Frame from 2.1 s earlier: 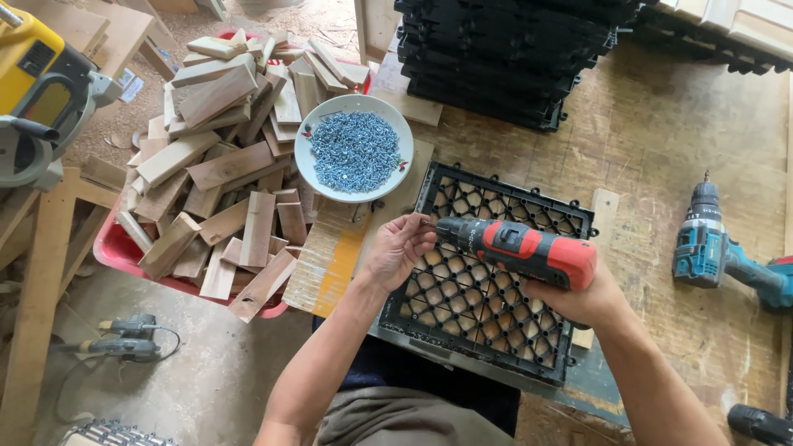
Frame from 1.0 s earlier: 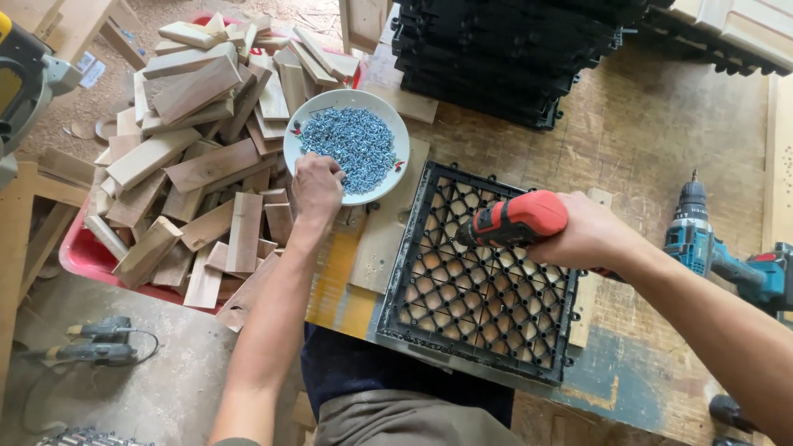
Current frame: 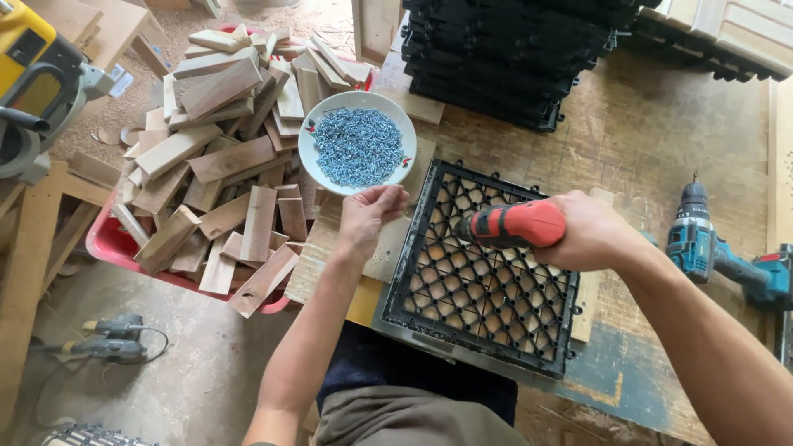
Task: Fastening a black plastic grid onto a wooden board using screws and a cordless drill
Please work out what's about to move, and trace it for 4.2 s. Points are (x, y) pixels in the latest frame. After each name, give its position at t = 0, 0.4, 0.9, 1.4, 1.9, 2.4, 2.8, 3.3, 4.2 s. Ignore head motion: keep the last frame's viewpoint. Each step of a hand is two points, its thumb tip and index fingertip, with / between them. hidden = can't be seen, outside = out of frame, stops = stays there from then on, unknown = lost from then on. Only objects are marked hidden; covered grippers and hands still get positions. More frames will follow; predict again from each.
red and black cordless drill: (515, 224) (548, 261) (553, 257) (567, 253) (618, 205) (578, 159) (559, 150) (558, 172) (567, 274)
small silver screw: hidden (441, 225) (453, 217) (455, 203) (513, 193) hidden hidden hidden hidden
left hand: (396, 186)/(401, 187) (427, 205)/(437, 213) (441, 205)/(450, 216) (443, 193)/(467, 206) (382, 179)/(384, 156) (356, 164)/(354, 164) (357, 145)/(356, 147) (364, 144)/(367, 149) (464, 203)/(472, 211)
right hand: (542, 257)/(540, 241) (543, 302)/(543, 279) (549, 290)/(549, 275) (550, 287)/(555, 264) (615, 245)/(614, 225) (598, 196)/(585, 188) (582, 181)/(574, 177) (582, 207)/(589, 187) (556, 300)/(565, 293)

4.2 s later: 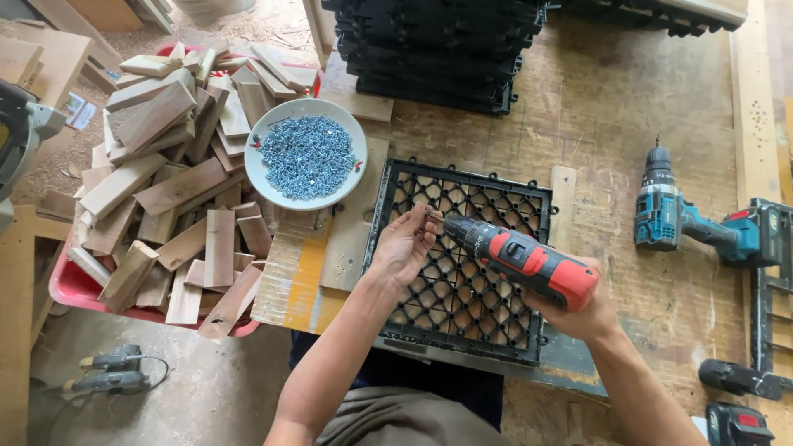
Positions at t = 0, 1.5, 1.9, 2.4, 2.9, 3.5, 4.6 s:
red and black cordless drill: (530, 261) (580, 167) (541, 154) (531, 157) (552, 227) (520, 257) (568, 180)
small silver screw: (431, 216) (487, 172) hidden hidden hidden hidden hidden
small silver screw: hidden hidden hidden hidden (424, 188) (424, 217) (485, 191)
left hand: (420, 202)/(430, 208) (449, 201)/(447, 199) (435, 206)/(431, 202) (413, 203)/(429, 196) (418, 188)/(425, 187) (416, 199)/(431, 199) (303, 170)/(302, 165)
right hand: (522, 289)/(530, 281) (590, 203)/(594, 187) (548, 186)/(567, 173) (550, 183)/(562, 166) (549, 263)/(550, 239) (519, 288)/(521, 271) (582, 215)/(585, 200)

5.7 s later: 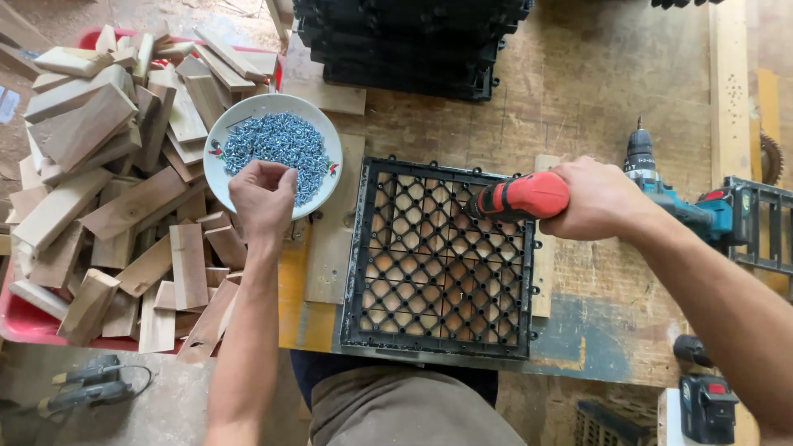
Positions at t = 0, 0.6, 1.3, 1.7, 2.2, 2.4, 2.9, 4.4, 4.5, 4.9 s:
red and black cordless drill: (520, 199) (556, 298) (548, 298) (581, 251) (581, 250) (563, 247) (542, 253) (542, 292) (543, 292) (643, 272)
small silver screw: hidden (423, 255) (436, 261) (465, 238) (483, 251) (475, 248) hidden hidden hidden hidden
small silver screw: hidden hidden hidden hidden hidden hidden hidden (423, 268) (426, 269) (531, 263)
left hand: (294, 172)/(291, 170) (418, 254)/(424, 246) (433, 253)/(436, 257) (407, 217)/(391, 185) (291, 184)/(288, 180) (291, 184)/(285, 179) (345, 183)/(345, 179) (419, 263)/(422, 268) (422, 265)/(425, 271) (398, 255)/(399, 256)
right hand: (548, 226)/(549, 206) (537, 331)/(544, 314) (539, 323)/(540, 313) (579, 291)/(579, 275) (600, 286)/(602, 274) (580, 278)/(598, 267) (572, 263)/(550, 253) (543, 332)/(550, 316) (548, 331)/(551, 313) (653, 320)/(671, 303)

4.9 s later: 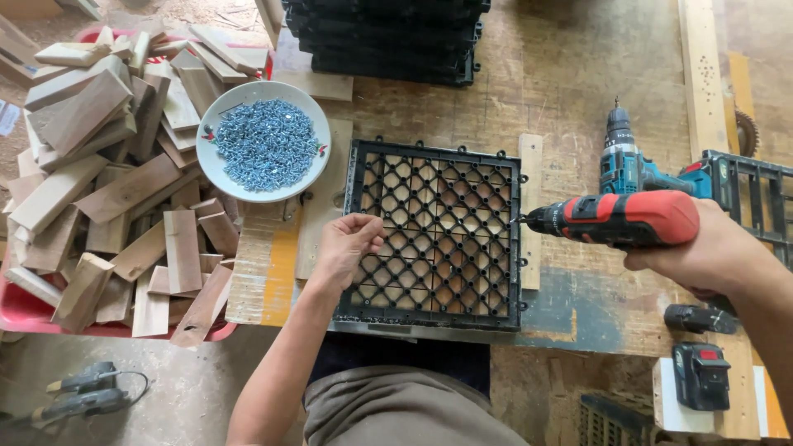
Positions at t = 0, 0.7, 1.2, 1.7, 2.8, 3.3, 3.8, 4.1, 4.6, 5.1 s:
red and black cordless drill: (617, 219) (575, 206) (579, 245) (561, 271) (596, 222) (582, 208) (586, 224) (590, 274) (543, 312) (501, 345)
small silver screw: hidden hidden (423, 226) (437, 234) hidden hidden hidden hidden hidden hidden
left hand: (383, 222)/(384, 224) (374, 221)/(376, 219) (416, 227)/(426, 228) (429, 232)/(438, 232) (399, 237)/(406, 245) (403, 240)/(401, 241) (406, 246)/(403, 240) (412, 237)/(420, 228) (422, 240)/(438, 231) (425, 239)/(437, 233)
right hand: (630, 264)/(645, 246) (592, 237)/(604, 233) (586, 286)/(591, 274) (559, 311)/(559, 293) (611, 261)/(611, 240) (599, 243)/(604, 235) (607, 264)/(615, 252) (586, 315)/(592, 295) (532, 339)/(540, 323) (511, 335)/(503, 299)

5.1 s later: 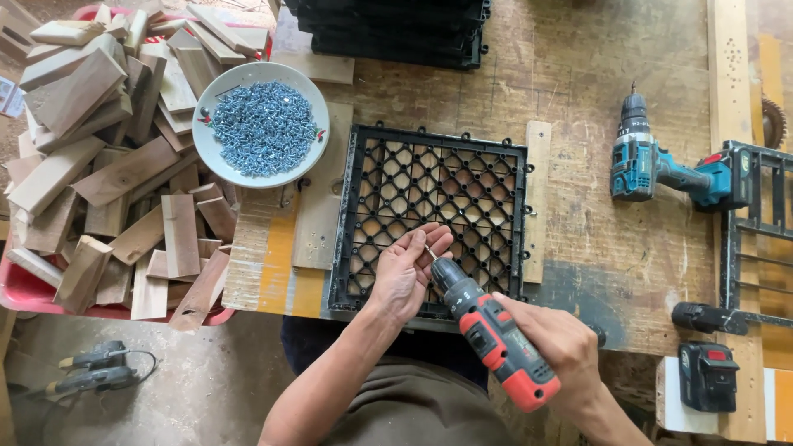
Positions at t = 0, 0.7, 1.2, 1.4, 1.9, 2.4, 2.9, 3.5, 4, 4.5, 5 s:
red and black cordless drill: (498, 343) (470, 345) (576, 300) (587, 287) (563, 234) (551, 243) (623, 222) (597, 264) (556, 259) (541, 273) (525, 292)
small silver screw: (428, 248) (420, 245) (488, 240) (493, 245) hidden hidden hidden hidden hidden hidden hidden
left hand: (424, 231)/(437, 225) (418, 230)/(423, 237) (483, 232)/(498, 236) (496, 255)/(508, 246) (449, 243)/(460, 249) (446, 263)/(444, 252) (447, 261)/(444, 249) (459, 261)/(459, 211) (420, 220)/(430, 217) (430, 215)/(436, 220) (425, 214)/(432, 221)
right hand: (509, 332)/(502, 296) (491, 323)/(482, 302) (570, 336)/(584, 323) (590, 324)/(608, 317) (583, 267)/(588, 256) (582, 263)/(571, 251) (633, 264)/(632, 242) (593, 306)/(596, 291) (553, 298)/(550, 278) (540, 301)/(546, 295) (523, 314)/(522, 290)

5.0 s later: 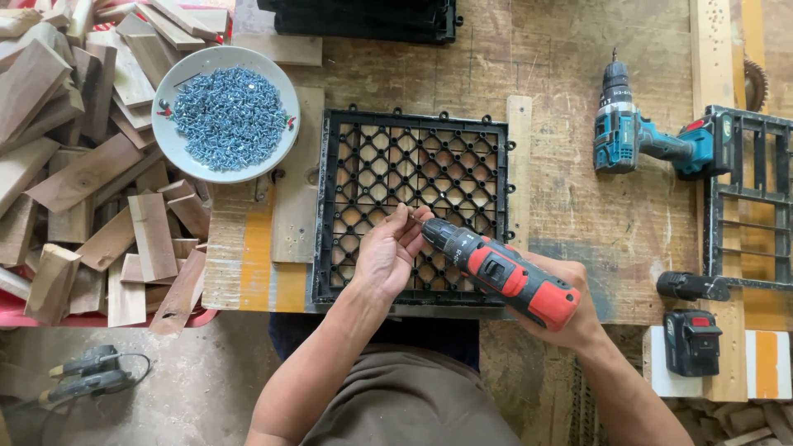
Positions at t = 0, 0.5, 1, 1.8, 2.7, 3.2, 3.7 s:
red and black cordless drill: (508, 276) (545, 239) (538, 230) (515, 223) (502, 234) (520, 238) (529, 266)
small silver screw: (413, 216) (435, 210) (436, 216) (424, 228) hidden hidden hidden
left hand: (404, 202)/(411, 209) (429, 205)/(438, 210) (425, 258)/(435, 255) (391, 242)/(391, 231) (390, 250)/(392, 228) (392, 254)/(393, 227) (394, 252)/(402, 240)
right hand: (507, 298)/(505, 274) (540, 276)/(549, 265) (546, 269)/(558, 258) (539, 257)/(547, 247) (529, 241)/(481, 220) (554, 265)/(557, 254) (543, 300)/(547, 290)

